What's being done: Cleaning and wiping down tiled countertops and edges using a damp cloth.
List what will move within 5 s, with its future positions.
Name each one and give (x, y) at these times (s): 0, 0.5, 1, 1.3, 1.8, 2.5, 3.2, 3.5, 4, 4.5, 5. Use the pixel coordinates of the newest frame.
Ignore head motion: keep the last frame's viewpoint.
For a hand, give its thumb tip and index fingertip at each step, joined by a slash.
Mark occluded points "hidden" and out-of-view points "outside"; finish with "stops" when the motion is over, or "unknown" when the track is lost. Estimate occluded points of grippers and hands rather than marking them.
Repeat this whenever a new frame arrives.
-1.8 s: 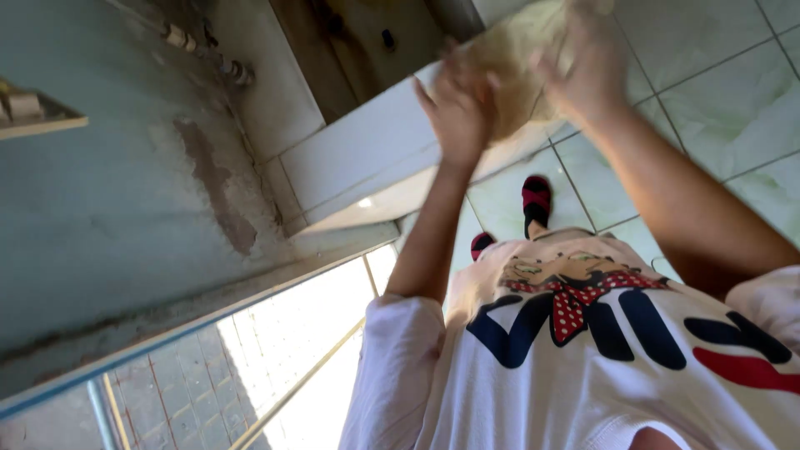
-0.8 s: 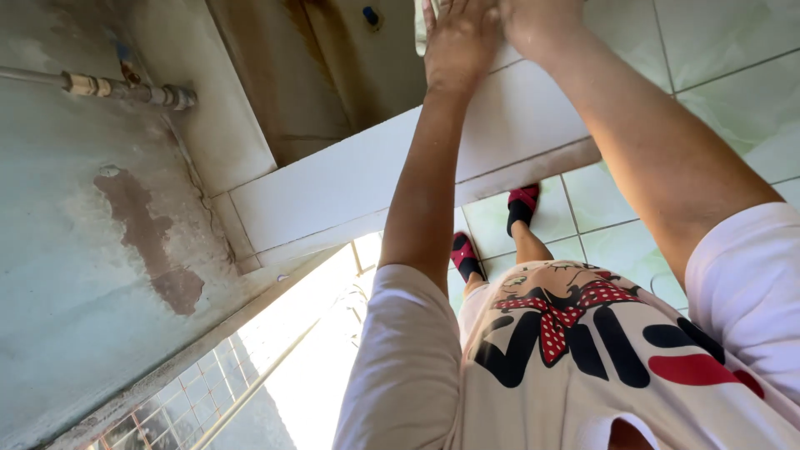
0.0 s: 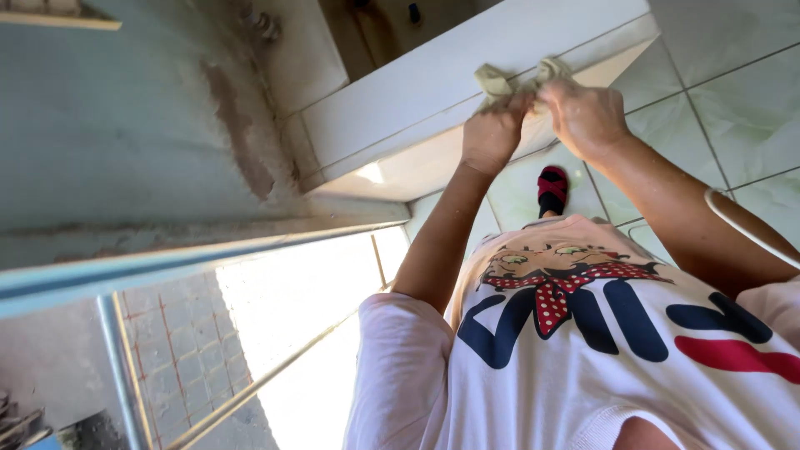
pale yellow cleaning cloth: (519, 85) (464, 126) (438, 60) (480, 82) (468, 66) (475, 71) outside outside outside (517, 53) (358, 157)
left hand: (520, 107)/(526, 96) (408, 128)/(409, 117) (371, 50)/(365, 34) (408, 80)/(406, 75) (474, 87)/(459, 60) (497, 108)/(483, 87) outside outside outside (500, 109)/(503, 91) (359, 205)/(362, 200)
right hand: (545, 97)/(550, 94) (503, 115)/(510, 84) (529, 12)/outside (523, 26)/outside (480, 87)/(468, 50) (505, 98)/(498, 76) outside outside outside (511, 110)/(514, 82) (369, 191)/(355, 176)

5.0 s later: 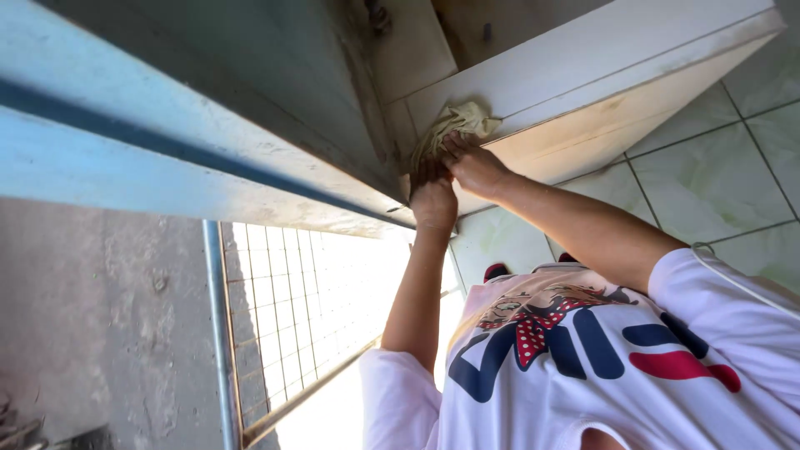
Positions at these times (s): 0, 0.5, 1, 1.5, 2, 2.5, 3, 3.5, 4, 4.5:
pale yellow cleaning cloth: (452, 131) (450, 119) (416, 57) (408, 37) (489, 88) (508, 74) (511, 50) (558, 87) (583, 71) (562, 39)
left hand: (448, 181)/(448, 178) (462, 150)/(440, 131) (423, 82)/(405, 64) (414, 63)/(399, 46) (506, 121)/(495, 109) (518, 104)/(508, 78) (512, 76)/(502, 53) (579, 124)/(572, 110) (587, 88)/(571, 51) (553, 56)/(549, 22)
right hand: (460, 167)/(446, 151) (467, 146)/(449, 126) (430, 74)/(411, 57) (424, 50)/(408, 38) (526, 114)/(512, 105) (530, 103)/(520, 75) (533, 68)/(521, 48) (613, 107)/(593, 98) (594, 80)/(589, 49) (559, 38)/(552, 4)

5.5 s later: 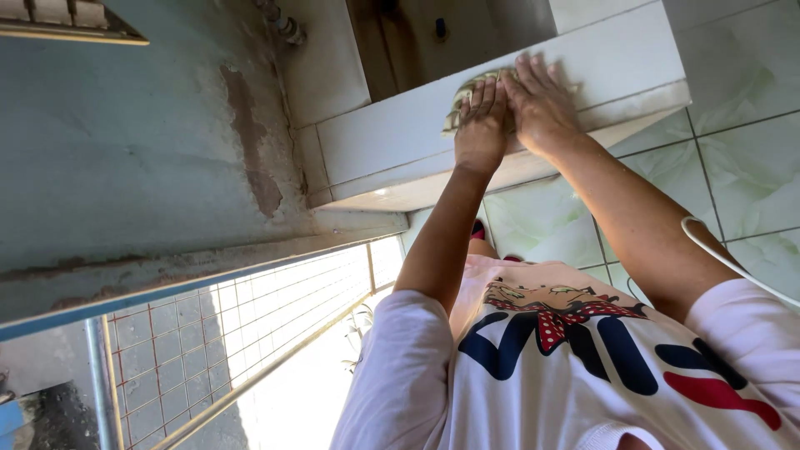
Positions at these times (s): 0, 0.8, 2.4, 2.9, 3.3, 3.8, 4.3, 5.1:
pale yellow cleaning cloth: (494, 90) (491, 87) hidden outside (631, 48) (643, 46) outside outside
left hand: (501, 110)/(500, 80) (522, 112)/(520, 80) outside outside (628, 97)/(629, 74) (660, 84)/(651, 55) outside outside
right hand: (513, 99)/(506, 68) (557, 94)/(531, 77) unknown

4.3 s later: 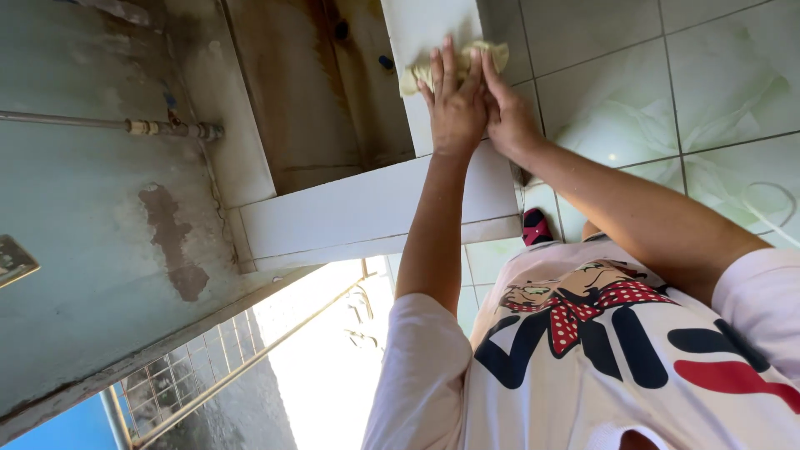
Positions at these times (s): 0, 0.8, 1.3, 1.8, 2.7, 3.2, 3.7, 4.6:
pale yellow cleaning cloth: (452, 66) outside outside outside outside outside outside outside
left hand: (481, 84)/(478, 51) outside unknown
right hand: (489, 96)/(488, 49) outside unknown

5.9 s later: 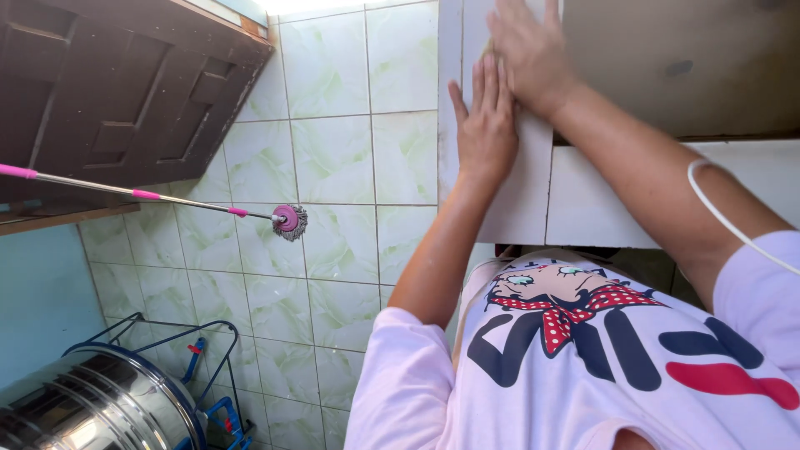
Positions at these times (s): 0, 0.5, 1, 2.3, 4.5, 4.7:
pale yellow cleaning cloth: (494, 53) (502, 49) (511, 45) (725, 310) outside outside
left hand: (507, 105)/(501, 65) outside (467, 93)/(482, 58) (672, 277)/(675, 274) unknown

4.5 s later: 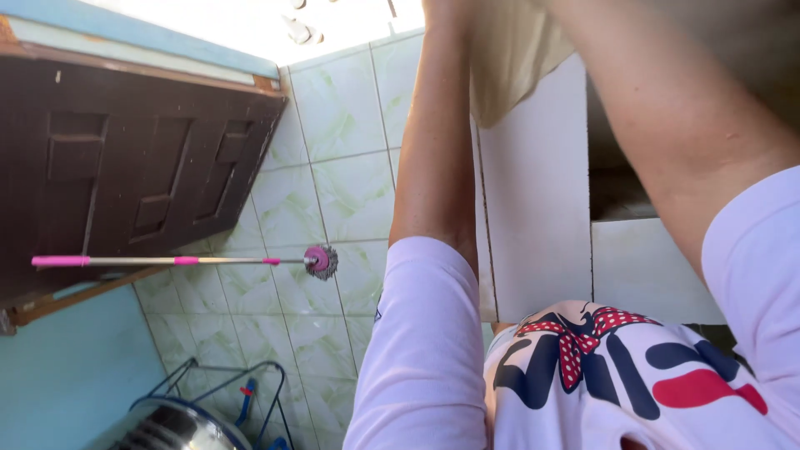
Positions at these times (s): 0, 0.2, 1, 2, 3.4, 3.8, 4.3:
pale yellow cleaning cloth: (515, 53) (504, 73) (489, 228) (581, 303) outside outside outside
right hand: (482, 20)/(478, 10) (485, 31)/(485, 19) (492, 255)/(496, 247) (629, 319)/(626, 311) outside outside outside

